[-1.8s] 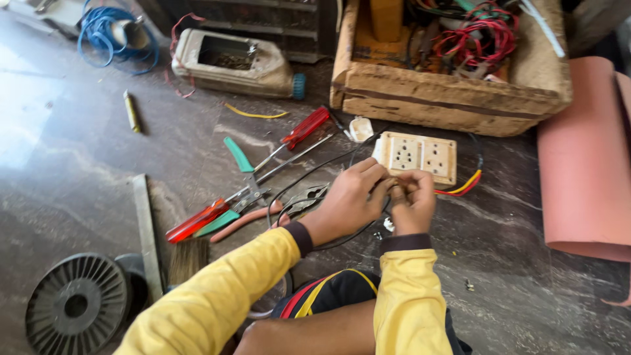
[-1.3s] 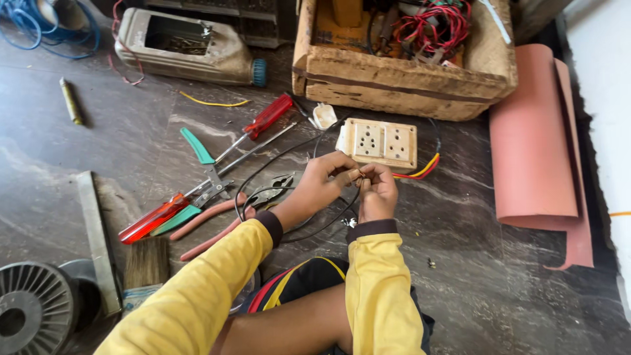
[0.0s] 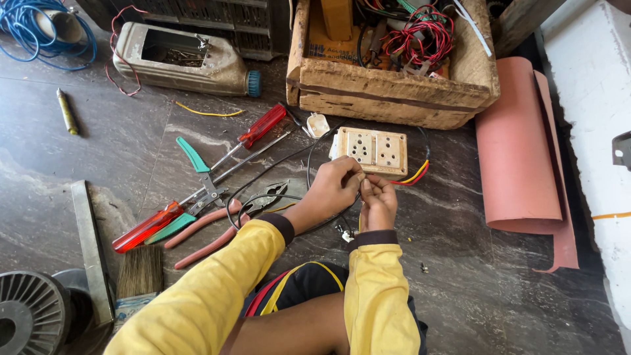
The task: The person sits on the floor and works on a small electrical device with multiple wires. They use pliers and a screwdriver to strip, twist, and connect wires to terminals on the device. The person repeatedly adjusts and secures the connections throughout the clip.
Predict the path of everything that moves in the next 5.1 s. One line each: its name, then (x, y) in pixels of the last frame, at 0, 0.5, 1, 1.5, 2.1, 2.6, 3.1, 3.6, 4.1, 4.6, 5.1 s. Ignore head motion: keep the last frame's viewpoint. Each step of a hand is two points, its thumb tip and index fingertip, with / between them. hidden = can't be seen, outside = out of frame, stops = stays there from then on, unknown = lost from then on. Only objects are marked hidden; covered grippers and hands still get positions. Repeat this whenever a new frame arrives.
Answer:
pink-handled pliers: (240, 211) (240, 211) (240, 211) (229, 219) (220, 221) (129, 167) (296, 139) (293, 143) (291, 142) (296, 143) (270, 163)
black cable and yellow wire with small white connector: (337, 215) (329, 230) (327, 230) (303, 229) (301, 225) (289, 224) (289, 223) (285, 223) (285, 223) (287, 222) (288, 217)
left hand: (359, 176)/(358, 173) (361, 189)/(359, 186) (361, 191)/(357, 186) (232, 219)/(219, 208) (211, 239)/(200, 220) (119, 181)/(123, 157) (286, 147)/(315, 113) (279, 143)/(307, 121) (285, 146)/(305, 123) (291, 148)/(301, 122) (262, 176)/(245, 170)
right hand: (365, 182)/(370, 176) (368, 193)/(370, 187) (363, 198)/(370, 187) (358, 202)/(366, 191) (362, 205)/(375, 192) (349, 206)/(359, 190) (345, 214)/(355, 183) (341, 214)/(346, 178) (340, 215)/(342, 180) (343, 203)/(344, 179) (336, 194)/(342, 173)

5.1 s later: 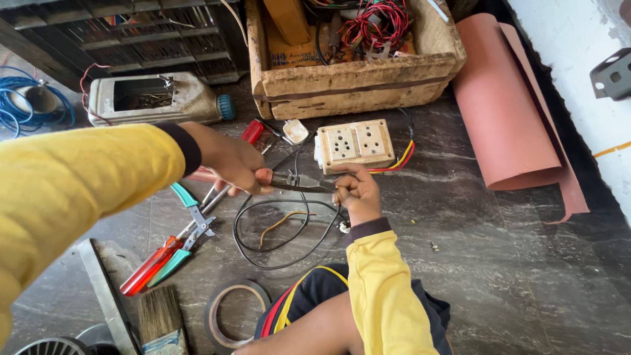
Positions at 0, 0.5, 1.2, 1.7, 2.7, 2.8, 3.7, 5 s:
pink-handled pliers: (261, 178) (269, 141) (288, 133) (290, 131) (243, 172) (247, 153) (246, 170) hidden
black cable and yellow wire with small white connector: (298, 225) (299, 223) (298, 225) (299, 224) (290, 219) (293, 219) (299, 214) (314, 228)
left hand: (259, 192)/(242, 190) (270, 148)/(284, 115) (284, 140)/(305, 113) (292, 136)/(309, 109) (248, 185)/(244, 172) (244, 169)/(255, 148) (252, 183)/(255, 158) (348, 186)/(358, 179)
right hand: (339, 191)/(340, 170) (348, 184)/(362, 155) (347, 193)/(351, 162) (345, 194)/(348, 162) (329, 192)/(336, 159) (342, 188)/(352, 158) (331, 191)/(341, 162) (336, 196)/(358, 153)

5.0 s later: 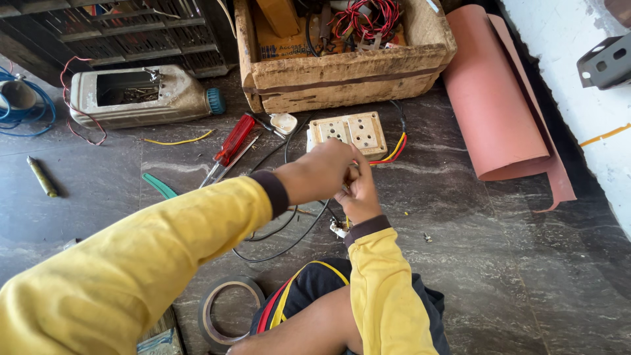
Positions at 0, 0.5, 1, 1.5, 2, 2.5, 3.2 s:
pink-handled pliers: hidden hidden (252, 185) (252, 185) (254, 190) (262, 193) (251, 151)
black cable and yellow wire with small white connector: (308, 223) (300, 221) (301, 218) (292, 217) (296, 220) stops
left hand: (341, 180)/(351, 172) (322, 175)/(324, 167) (328, 172)/(335, 168) (232, 201)/(255, 180) (232, 217)/(233, 183) (264, 216)/(243, 181) (236, 164)/(246, 132)
right hand: (329, 190)/(350, 146) (325, 184)/(327, 167) (336, 174)/(332, 176) (340, 175)/(334, 177) (340, 179)/(336, 180) (339, 181)/(336, 181) (346, 175)/(339, 175)

